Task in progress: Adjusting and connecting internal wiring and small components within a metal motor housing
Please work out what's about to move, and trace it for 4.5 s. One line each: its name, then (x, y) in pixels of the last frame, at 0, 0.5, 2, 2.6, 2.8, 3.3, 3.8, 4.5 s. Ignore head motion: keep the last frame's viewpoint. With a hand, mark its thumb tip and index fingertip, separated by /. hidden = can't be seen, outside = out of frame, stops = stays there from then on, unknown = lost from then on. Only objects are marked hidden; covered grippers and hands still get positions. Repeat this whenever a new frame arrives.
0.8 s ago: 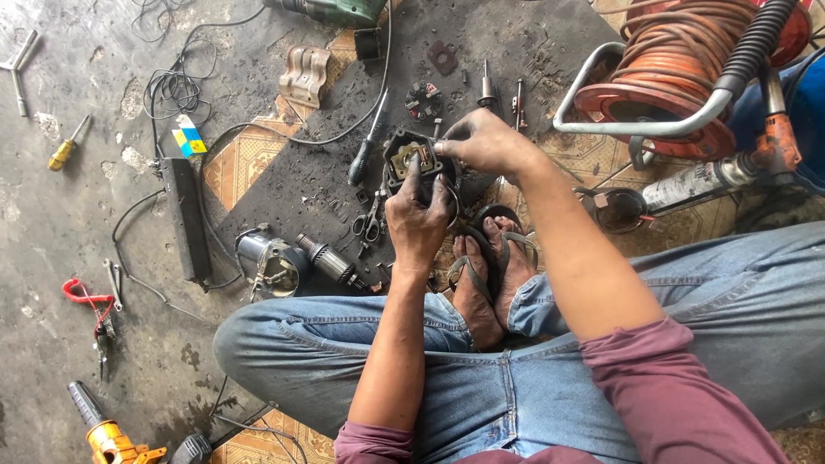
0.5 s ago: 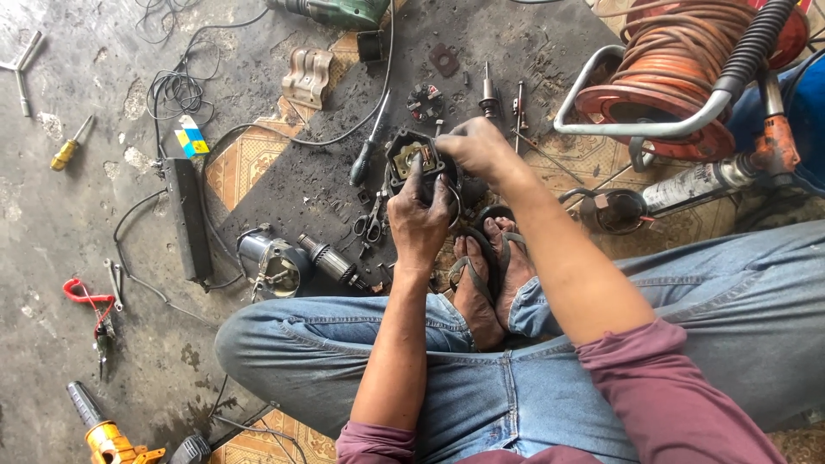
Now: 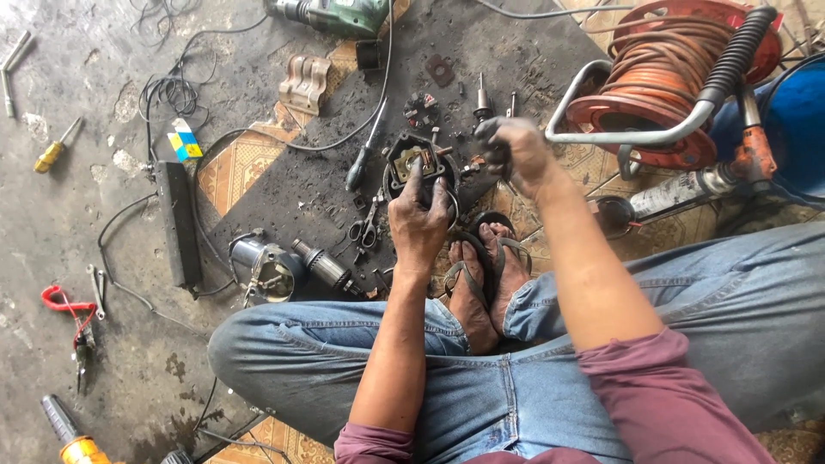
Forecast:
left hand: (441, 184)/(425, 157) (440, 184)/(424, 155) (451, 177)/(426, 156) (451, 160)/(426, 168) stops
right hand: (487, 138)/(474, 135) (462, 161)/(441, 133) (429, 137)/(455, 165) (469, 152)/(446, 156) (478, 151)/(453, 121) (444, 140)/(448, 128) (453, 140)/(453, 135) (453, 146)/(448, 139)

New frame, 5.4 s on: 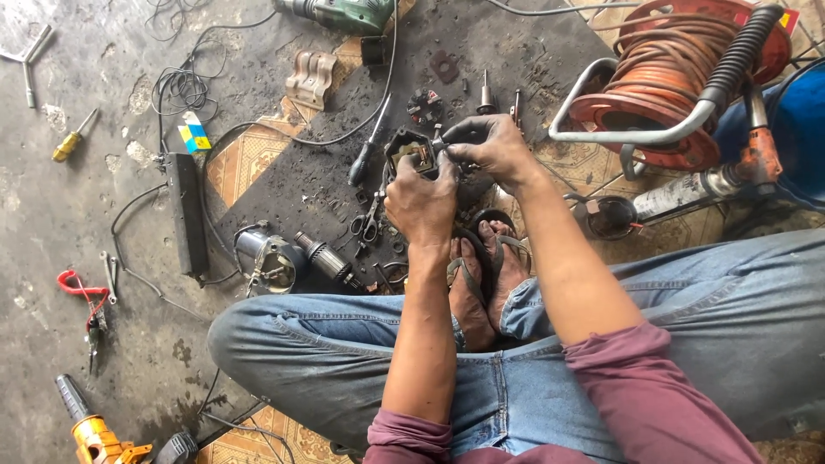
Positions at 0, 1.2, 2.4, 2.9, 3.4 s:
left hand: (441, 157)/(422, 160) (423, 160)/(421, 157) (424, 162)/(428, 163) (419, 164)/(421, 160) (436, 182)/(414, 154)

